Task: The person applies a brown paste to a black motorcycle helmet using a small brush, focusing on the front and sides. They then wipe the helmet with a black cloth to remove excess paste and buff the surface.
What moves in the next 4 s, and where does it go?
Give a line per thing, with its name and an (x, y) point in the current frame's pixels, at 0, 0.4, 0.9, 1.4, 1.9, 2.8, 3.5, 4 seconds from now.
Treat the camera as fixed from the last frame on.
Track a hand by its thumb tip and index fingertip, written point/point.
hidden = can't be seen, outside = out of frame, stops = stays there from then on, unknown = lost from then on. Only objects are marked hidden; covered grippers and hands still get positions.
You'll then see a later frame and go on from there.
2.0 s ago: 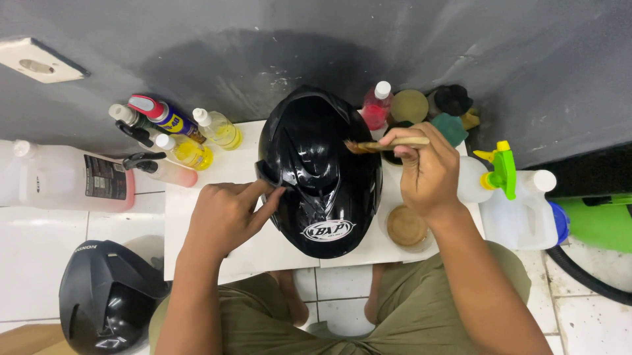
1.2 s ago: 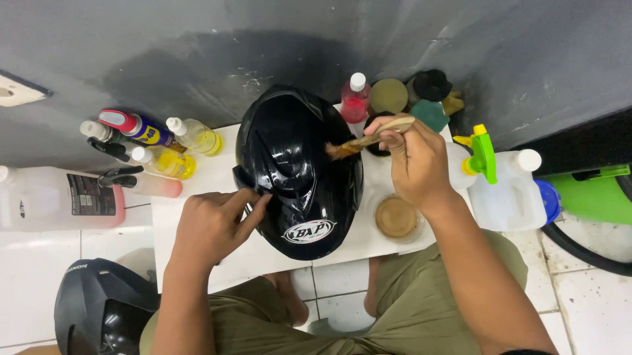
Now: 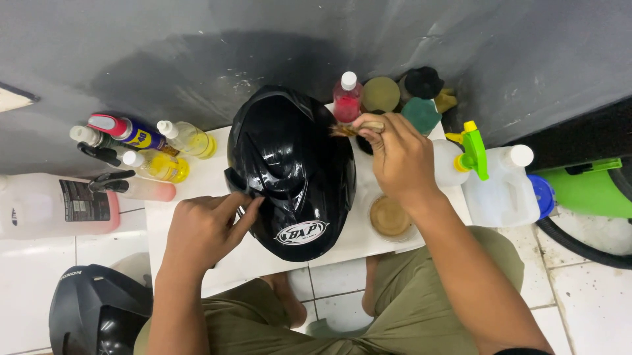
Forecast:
small wooden-handled brush: (355, 128) (357, 129) (351, 144) (323, 157) (323, 173) (323, 162) (319, 202) (320, 204)
left hand: (255, 202)/(243, 211) (258, 204)/(245, 215) (257, 203)/(244, 214) (246, 205)/(234, 213) (230, 214)/(222, 219) (246, 214)/(237, 221) (251, 218)/(241, 231) (257, 225)/(248, 233)
right hand: (362, 126)/(357, 128) (362, 129)/(356, 127) (352, 145)/(343, 140) (334, 171)/(324, 155) (334, 194)/(330, 172) (330, 181)/(329, 161) (328, 227)/(320, 202) (327, 230)/(324, 202)

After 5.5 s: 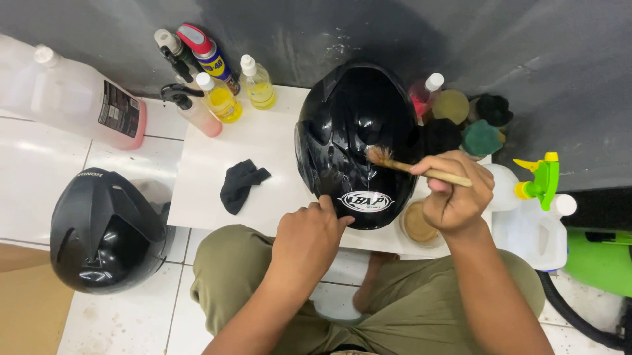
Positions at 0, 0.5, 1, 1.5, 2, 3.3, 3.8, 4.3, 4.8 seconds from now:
small wooden-handled brush: (418, 170) (410, 155) (390, 143) (379, 144) (370, 134) (325, 118) (318, 116) (318, 113) (303, 118)
left hand: (345, 221)/(319, 222) (346, 223)/(316, 219) (345, 221)/(317, 216) (345, 221)/(317, 214) (346, 223)/(317, 216) (322, 221)/(323, 212) (329, 222)/(323, 216) (328, 220)/(324, 216) (320, 222)/(324, 215)
right hand: (431, 189)/(412, 168) (424, 175)/(408, 152) (395, 159)/(387, 142) (387, 164)/(376, 147) (373, 152)/(365, 139) (315, 115)/(320, 111) (311, 107)/(329, 122) (310, 97)/(330, 109) (293, 117)/(300, 119)

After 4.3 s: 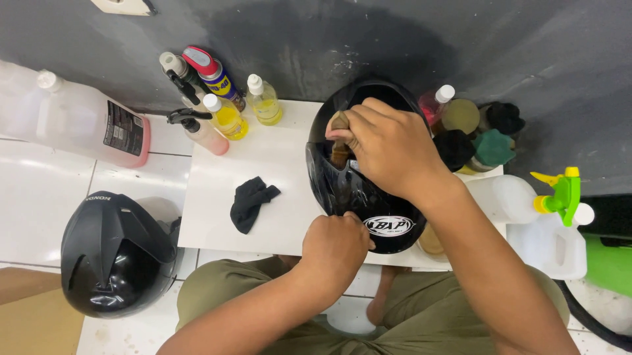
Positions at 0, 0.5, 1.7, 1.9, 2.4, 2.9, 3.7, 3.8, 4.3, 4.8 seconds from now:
small wooden-handled brush: (340, 140) (324, 145) (324, 136) (336, 141) (332, 139) (288, 137) (281, 142) (291, 158) (321, 131) (332, 158)
left hand: (347, 240)/(342, 236) (338, 242)/(342, 235) (366, 241)/(343, 235) (363, 242)/(350, 237) (361, 242)/(344, 239) (354, 243)/(348, 238) (345, 244)/(345, 238) (362, 241)/(349, 239) stops
right hand: (332, 125)/(352, 135) (315, 145)/(320, 145) (323, 134)/(320, 135) (336, 135)/(339, 142) (334, 131)/(345, 138) (285, 138)/(289, 134) (280, 150)/(285, 142) (284, 150)/(308, 165) (323, 132)/(317, 136) (333, 152)/(330, 163)

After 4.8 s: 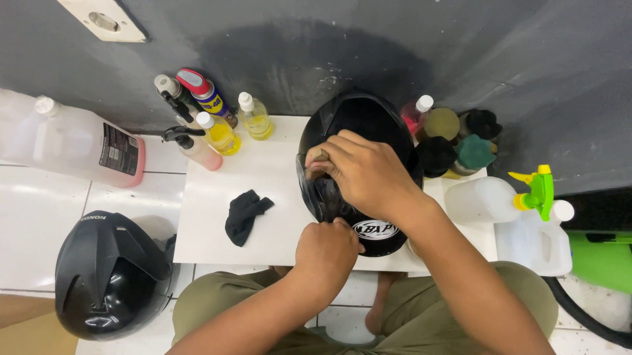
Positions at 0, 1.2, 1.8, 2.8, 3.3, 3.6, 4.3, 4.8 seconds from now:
small wooden-handled brush: (317, 165) (364, 187) (399, 189) (465, 181) (453, 206) (465, 197) (441, 225) (465, 208)
left hand: (358, 244)/(339, 244) (348, 244)/(332, 242) (347, 242)/(329, 239) (344, 245)/(327, 241) (343, 245)/(326, 243) (338, 241)/(328, 253) (326, 242)/(324, 243) (325, 240)/(321, 244)
right hand: (317, 159)/(315, 169) (364, 180)/(368, 188) (407, 188)/(392, 186) (474, 197)/(454, 182) (462, 221)/(440, 205) (492, 212)/(469, 197) (468, 237)/(444, 224) (493, 214)/(469, 207)

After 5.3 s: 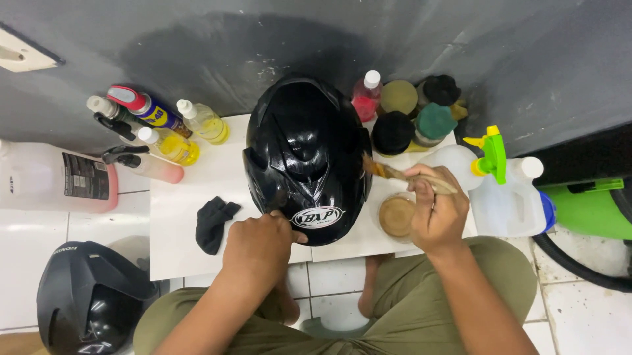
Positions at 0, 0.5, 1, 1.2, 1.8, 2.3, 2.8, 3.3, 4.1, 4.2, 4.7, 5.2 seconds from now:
small wooden-handled brush: (408, 177) (415, 166) (397, 162) (421, 165) (402, 151) (397, 154) (403, 194) (390, 244) (394, 241) (384, 200) (372, 270) (377, 271)
left hand: (296, 238)/(268, 232) (296, 239)/(268, 230) (298, 243)/(268, 231) (278, 244)/(270, 235) (280, 255)/(266, 235) (276, 243)/(268, 237) (295, 239)/(265, 229) (294, 237)/(269, 229) (274, 240)/(280, 231) (274, 239)/(279, 226) (272, 241)/(279, 236) (273, 239)/(278, 236)
right hand: (426, 180)/(405, 174) (439, 170)/(415, 161) (406, 170)/(393, 162) (446, 173)/(424, 167) (413, 161)/(399, 148) (402, 162)/(392, 149) (410, 197)/(394, 189) (399, 251)/(379, 236) (412, 264)/(397, 238) (401, 224)/(388, 199) (383, 292)/(371, 269) (397, 289)/(381, 272)

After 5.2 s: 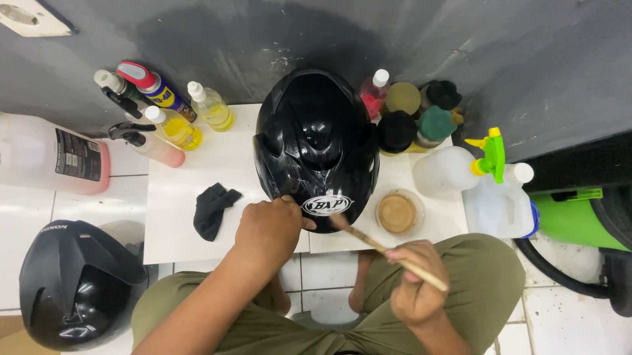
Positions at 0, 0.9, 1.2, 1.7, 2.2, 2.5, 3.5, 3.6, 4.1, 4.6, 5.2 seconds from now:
small wooden-handled brush: (389, 253) (355, 231) (379, 213) (352, 212) (333, 214) (311, 210) (287, 191) (281, 168) (276, 187) (288, 203) (299, 184)
left hand: (281, 225)/(286, 222) (296, 220)/(287, 224) (282, 221)/(285, 218) (313, 226)/(281, 220) (303, 224)/(278, 211) (291, 224)/(278, 204) (295, 239)/(279, 212) (292, 239)/(277, 210) (241, 221)/(244, 191) (240, 217)/(247, 186) (304, 199)/(300, 172)
right hand: (409, 270)/(393, 255) (360, 248)/(354, 231) (395, 227)/(380, 212) (371, 214)/(351, 207) (346, 212)/(328, 210) (314, 220)/(307, 208) (281, 199)/(281, 182) (281, 176)/(279, 163) (273, 194)/(270, 183) (284, 209)/(285, 200) (290, 195)/(299, 174)

